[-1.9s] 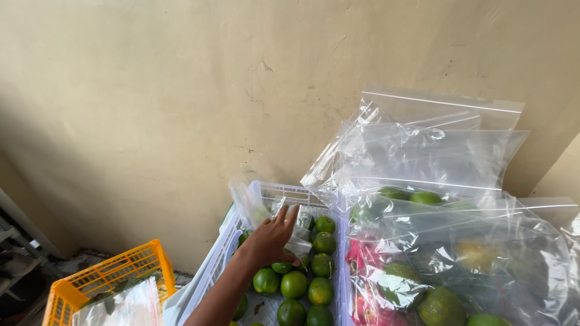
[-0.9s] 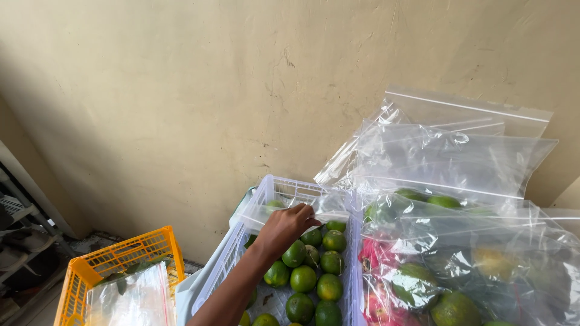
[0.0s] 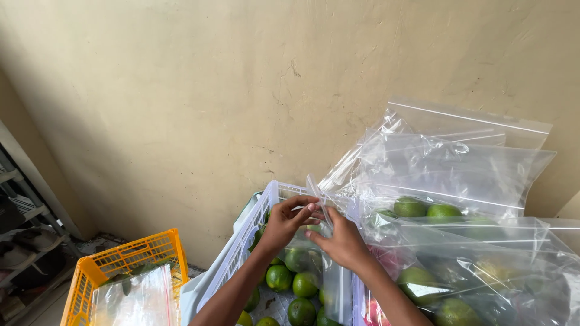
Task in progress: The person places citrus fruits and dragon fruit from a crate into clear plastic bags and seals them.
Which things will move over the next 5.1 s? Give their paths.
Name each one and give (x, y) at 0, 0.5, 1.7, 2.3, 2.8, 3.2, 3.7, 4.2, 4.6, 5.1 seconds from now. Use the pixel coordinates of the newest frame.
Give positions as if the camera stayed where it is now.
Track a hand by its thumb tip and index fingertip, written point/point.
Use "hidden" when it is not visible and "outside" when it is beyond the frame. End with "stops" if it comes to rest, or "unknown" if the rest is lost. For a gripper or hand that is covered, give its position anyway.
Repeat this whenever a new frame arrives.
left hand: (315, 205)/(320, 201) (325, 219)/(326, 213) (321, 217)/(326, 226) (325, 235)/(321, 236) (325, 221)/(322, 231) (320, 211)/(320, 236) (324, 206)/(320, 236) (323, 209)/(324, 238) (315, 202)/(312, 228) (312, 221)/(301, 226)
right hand: (306, 236)/(316, 213) (327, 225)/(325, 216) (320, 217)/(328, 228) (326, 223)/(327, 233) (328, 217)/(319, 232) (323, 219)/(315, 234) (323, 214)/(321, 231) (324, 217)/(325, 232) (331, 209)/(333, 228) (331, 218)/(336, 233)

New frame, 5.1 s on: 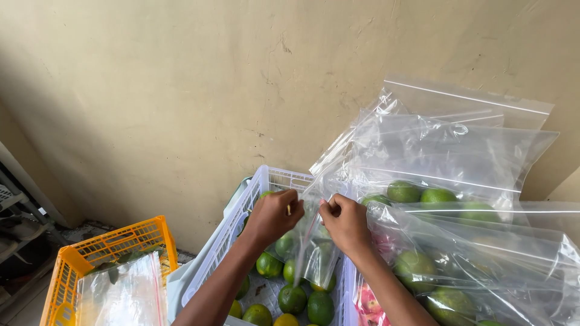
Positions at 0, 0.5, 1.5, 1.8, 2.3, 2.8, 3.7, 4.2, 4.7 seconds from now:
clear zip bag with red seal line: (315, 231) (290, 213) (300, 208) (296, 203) (300, 225) (308, 202) (311, 211) (311, 220) (309, 211)
left hand: (302, 207)/(291, 212) (257, 185)/(254, 187) (278, 201)/(269, 168) (254, 196)/(254, 174) (300, 222)/(289, 202) (315, 215)/(317, 183) (282, 206)/(286, 192) (323, 217)/(320, 216) (282, 195)/(277, 186)
right hand: (322, 203)/(327, 218) (327, 208)/(330, 220) (332, 207)/(349, 185) (342, 211)/(346, 188) (319, 213)/(319, 202) (309, 209)/(322, 182) (341, 206)/(348, 196) (308, 208)/(313, 205) (344, 208)/(344, 199)

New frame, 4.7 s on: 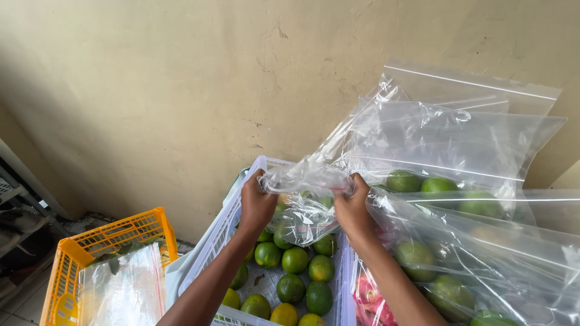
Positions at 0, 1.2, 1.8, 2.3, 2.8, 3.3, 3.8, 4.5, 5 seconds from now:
left hand: (278, 185)/(273, 176) (316, 193)/(304, 178) (290, 184)/(284, 182) (313, 213)/(314, 195) (296, 193)/(298, 184) (301, 199)/(295, 181) (310, 195)/(308, 193) (308, 196)/(306, 193) (301, 218)/(293, 219)
right hand: (341, 198)/(341, 189) (305, 197)/(325, 189) (331, 206)/(329, 189) (305, 196)/(321, 184) (329, 192)/(324, 191) (317, 191)/(320, 186) (303, 207)/(313, 191) (306, 198)/(319, 191) (320, 197)/(333, 179)

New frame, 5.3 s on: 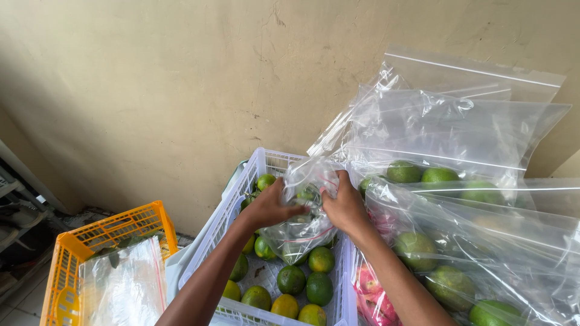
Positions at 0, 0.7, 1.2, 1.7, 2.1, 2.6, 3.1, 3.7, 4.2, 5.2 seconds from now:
clear zip bag with red seal line: (304, 208) (292, 217) (290, 235) (294, 232) (302, 220) (299, 230) (300, 231) (301, 229) (304, 223) (294, 235)
green citrus fruit: (257, 299) (257, 299) (257, 299) (257, 299) (257, 299) (257, 299) (253, 296) (254, 294) (253, 279) (307, 220)
left hand: (311, 210)/(290, 192) (288, 190)/(280, 193) (296, 209)/(295, 205) (299, 213)/(292, 195) (289, 215)/(283, 196) (295, 215)/(288, 192) (296, 215)/(285, 207) (295, 215)/(289, 198) (293, 215)/(292, 192) (295, 216)/(294, 201)
right hand: (318, 192)/(326, 178) (304, 185)/(312, 152) (273, 256)/(278, 196) (273, 251)/(285, 201) (269, 251)/(273, 246) (277, 302)/(227, 292) (253, 310)/(240, 307) (256, 303)/(245, 299) (257, 303)/(237, 278) (307, 236)/(319, 212)

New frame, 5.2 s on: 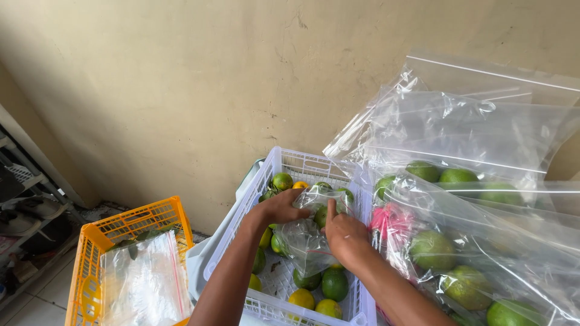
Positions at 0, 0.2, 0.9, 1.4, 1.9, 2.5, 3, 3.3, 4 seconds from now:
clear zip bag with red seal line: (310, 231) (312, 237) (314, 231) (325, 217) (317, 222) (320, 219) (308, 246) (309, 239) (307, 235)
yellow-green citrus fruit: (253, 283) (253, 283) (253, 283) (253, 283) (257, 279) (267, 277) (323, 220) (316, 230) (311, 239)
left hand: (313, 212)/(311, 198) (322, 215)/(313, 216) (315, 205)/(302, 207) (310, 205)/(292, 205) (310, 206)/(293, 207) (319, 219)/(306, 198) (307, 238)/(310, 197) (314, 219)/(309, 195) (310, 207)/(311, 195)
right hand: (323, 232)/(335, 209) (334, 233)/(337, 216) (333, 228)/(340, 211) (280, 248)/(273, 249) (270, 286)/(256, 284) (280, 298)/(263, 266) (331, 242)/(315, 208) (335, 246)/(311, 212) (317, 245)/(312, 230)

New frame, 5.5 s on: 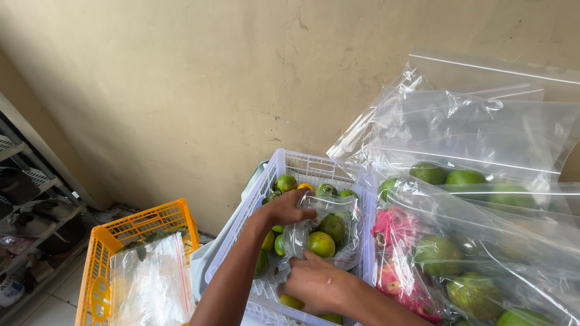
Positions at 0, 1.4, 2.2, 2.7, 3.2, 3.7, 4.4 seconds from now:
clear zip bag with red seal line: (322, 233) (316, 238) (312, 240) stops
yellow-green citrus fruit: (320, 245) hidden hidden hidden (310, 254) stops
yellow citrus fruit: (292, 297) (305, 256) (308, 256) (306, 256) (330, 259) (332, 262) (334, 266)
left hand: (315, 215)/(316, 197) (307, 209)/(319, 201) (307, 207)/(315, 209) (307, 208)/(315, 209) (308, 208)/(317, 206) (309, 204)/(312, 207) (306, 205)/(313, 201)
right hand: (303, 307)/(294, 300) (295, 272)/(304, 240) (311, 259)/(315, 241) (316, 268)/(309, 249) (339, 281)/(327, 231) (334, 265)/(312, 244) (313, 260)/(319, 244)

